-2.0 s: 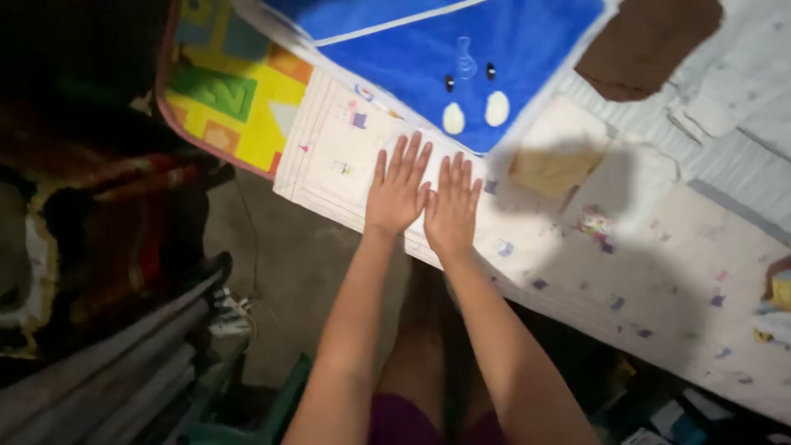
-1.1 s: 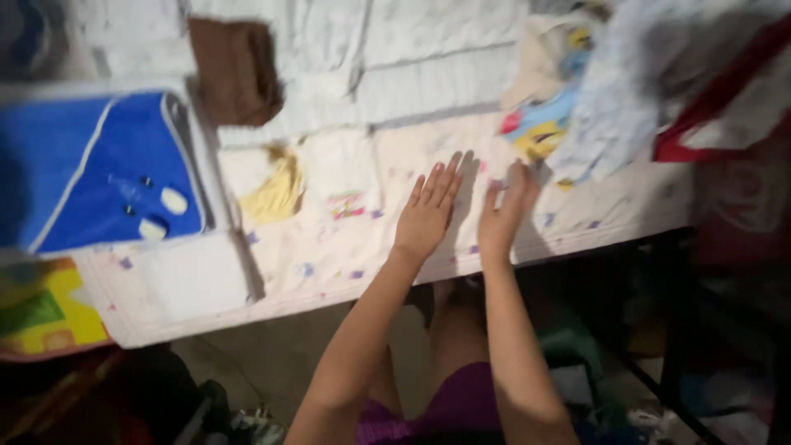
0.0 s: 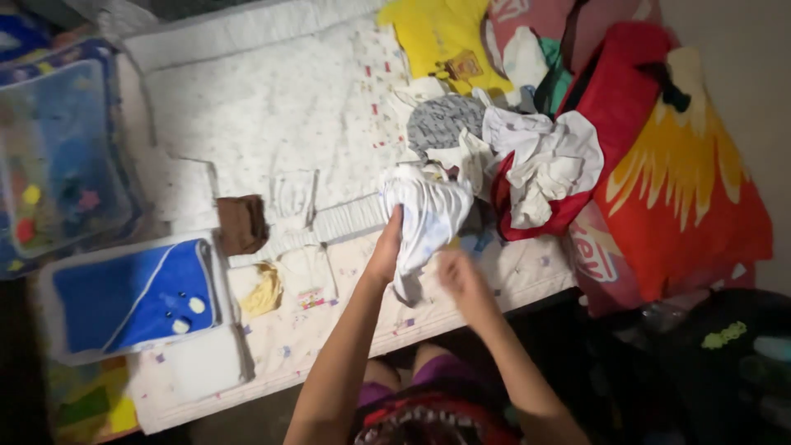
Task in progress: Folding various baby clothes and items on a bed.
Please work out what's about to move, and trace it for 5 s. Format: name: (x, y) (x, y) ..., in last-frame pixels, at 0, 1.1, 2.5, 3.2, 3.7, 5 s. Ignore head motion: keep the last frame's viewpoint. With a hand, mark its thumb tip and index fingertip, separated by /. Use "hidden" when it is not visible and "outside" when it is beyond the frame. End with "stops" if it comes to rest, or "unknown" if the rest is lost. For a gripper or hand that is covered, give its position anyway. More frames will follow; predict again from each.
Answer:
white baby pants with blue print: (423, 222) (405, 223) (378, 167) (374, 196) (385, 194) (423, 220)
left hand: (395, 206)/(424, 205) (343, 251)/(334, 241) (257, 225)/(272, 207) (278, 207)/(290, 199) (313, 202)/(289, 166) (379, 243)/(395, 263)
right hand: (433, 278)/(438, 256) (465, 242)/(470, 225) (480, 148)/(490, 150) (437, 187)/(439, 178) (441, 182)/(448, 172) (410, 237)/(414, 222)

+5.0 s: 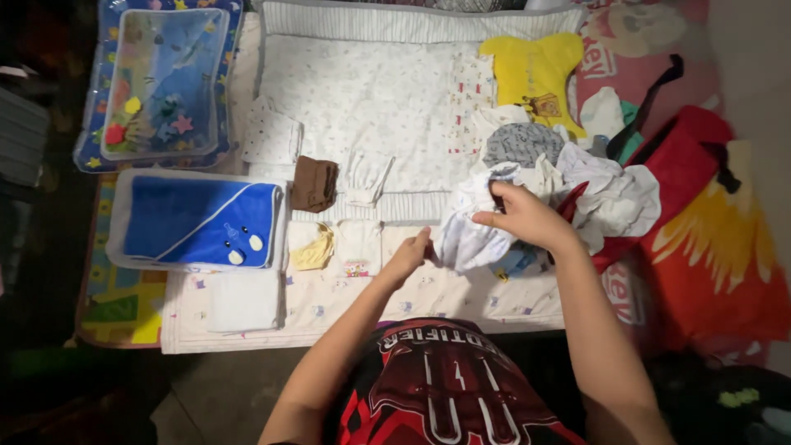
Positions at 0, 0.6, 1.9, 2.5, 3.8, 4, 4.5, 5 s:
white baby pants with blue print: (472, 222) (477, 202) (483, 195) (479, 217) (381, 253) (382, 256) (374, 252) (382, 256)
left hand: (428, 231)/(435, 254) (419, 204)/(417, 203) (435, 238)/(421, 205) (375, 264)/(367, 252) (309, 308)/(314, 306) (312, 308)/(316, 307) (309, 307)/(311, 304) (312, 296)/(320, 306)
right hand: (474, 221)/(479, 210) (514, 217)/(517, 183) (486, 185)/(486, 142) (556, 159)/(567, 151) (316, 320)/(310, 284) (334, 298)/(325, 290) (315, 301)/(307, 287) (355, 271)/(350, 263)

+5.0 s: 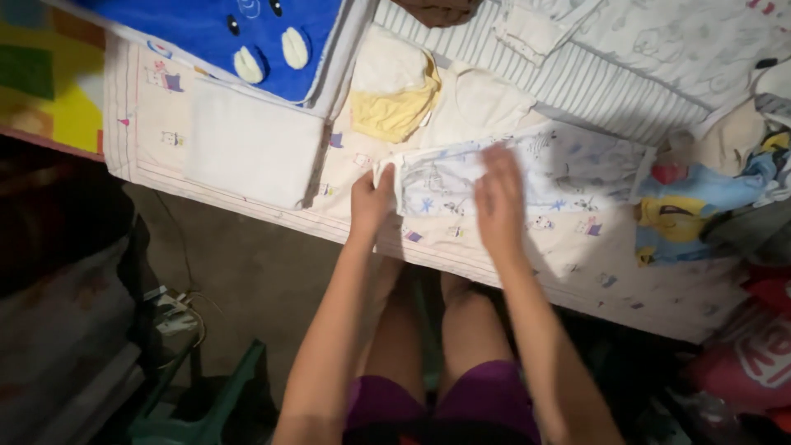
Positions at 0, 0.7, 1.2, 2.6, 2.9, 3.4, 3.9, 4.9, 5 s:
white baby pants with blue print: (525, 173) (526, 188) (591, 190) (594, 189) (584, 187) (582, 190) (574, 182) stops
left hand: (390, 168)/(394, 181) (395, 194)/(392, 183) (446, 213)/(440, 199) (484, 234)/(480, 224) (482, 231)/(477, 224) (476, 245)/(470, 237) (504, 229)/(510, 189) (563, 202)/(563, 196) (574, 216)/(570, 210)
right hand: (474, 183)/(472, 163) (511, 169)/(533, 135) (478, 207)/(494, 169) (503, 177)/(510, 167) (485, 162)/(499, 154) (492, 150)/(503, 146) (510, 206)/(517, 175) (582, 211)/(580, 203) (588, 218)/(579, 207)

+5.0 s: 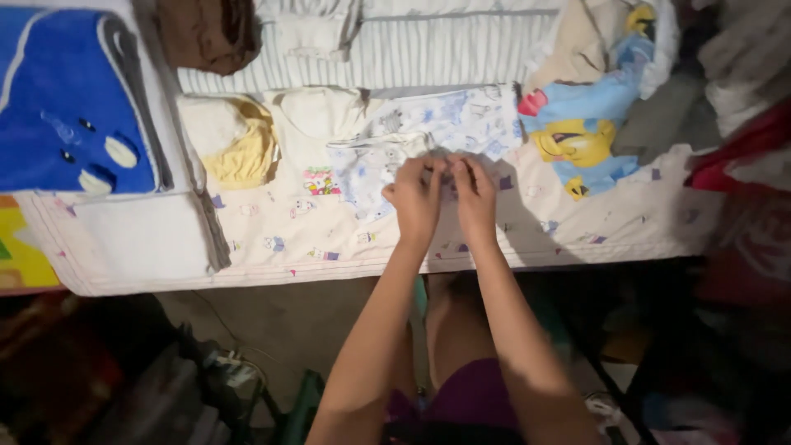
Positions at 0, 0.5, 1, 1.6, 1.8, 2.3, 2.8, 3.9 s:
white baby pants with blue print: (426, 138) (426, 138) (426, 138) (426, 138) (426, 138) (426, 138) (426, 138) (422, 164)
left hand: (443, 170)/(438, 166) (534, 211)/(534, 205) (604, 272)/(614, 269) (556, 265)/(578, 251) (529, 234)/(537, 224) (559, 273)/(583, 263) (566, 289)/(593, 269) (393, 207)/(369, 186)
right hand: (459, 165)/(452, 158) (553, 211)/(536, 202) (607, 267)/(596, 258) (597, 262)/(619, 260) (548, 232)/(568, 214) (589, 277)/(592, 282) (578, 286)/(592, 276) (408, 179)/(398, 159)

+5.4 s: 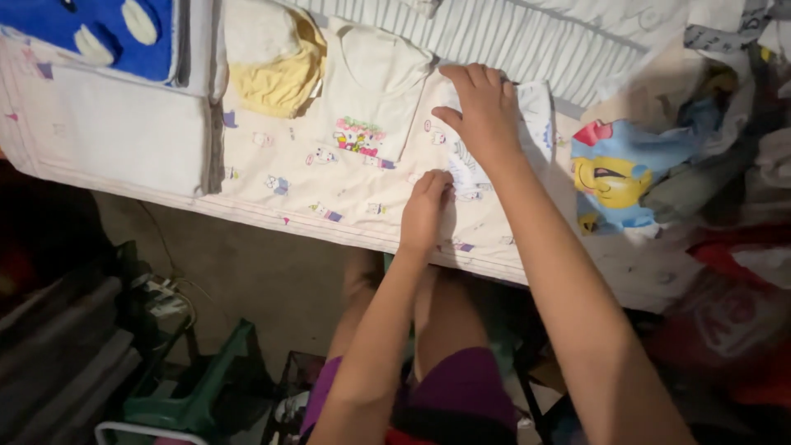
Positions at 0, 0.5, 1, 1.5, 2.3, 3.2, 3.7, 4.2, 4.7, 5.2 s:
white baby pants with blue print: (494, 136) (495, 134) (503, 132) (503, 132) (492, 142) (385, 150) (399, 7) outside outside outside
left hand: (445, 195)/(450, 179) (437, 202)/(436, 190) (475, 185)/(480, 149) (494, 153)/(495, 103) (476, 207)/(435, 171) (350, 150)/(350, 128) (363, 53)/outside outside outside outside
right hand: (436, 113)/(445, 72) (453, 78)/(468, 69) (491, 165)/(514, 122) (502, 154)/(526, 113) (508, 153)/(538, 140) (426, 147)/(428, 133) (449, 37)/(449, 29) outside outside outside

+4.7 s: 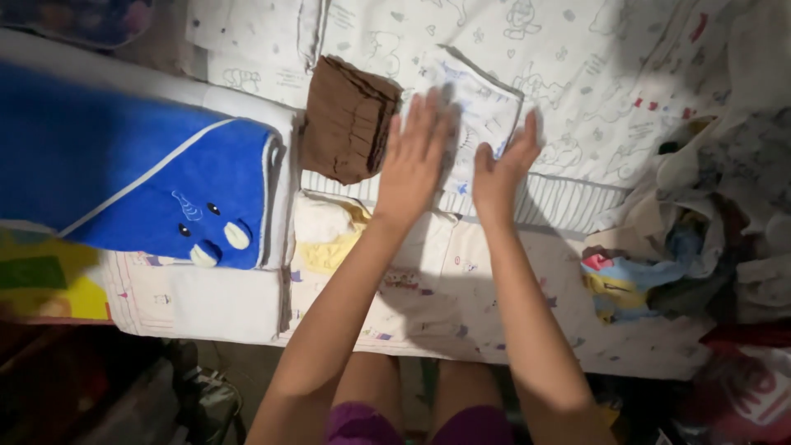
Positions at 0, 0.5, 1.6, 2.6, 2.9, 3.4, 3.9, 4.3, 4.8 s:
plain cream-white baby garment: hidden hidden (771, 233) (739, 418) outside (654, 406) (593, 353) (611, 333) (595, 310)
left hand: (424, 152)/(440, 107) (470, 157)/(470, 114) (695, 313)/(721, 279) (666, 429)/(691, 439) outside (657, 365)/(683, 342) (607, 337)/(629, 296) outside/(702, 378) (544, 330)/(597, 330)
right hand: (486, 147)/(532, 114) (469, 155)/(491, 118) outside outside outside outside outside (740, 399)/(704, 361) outside

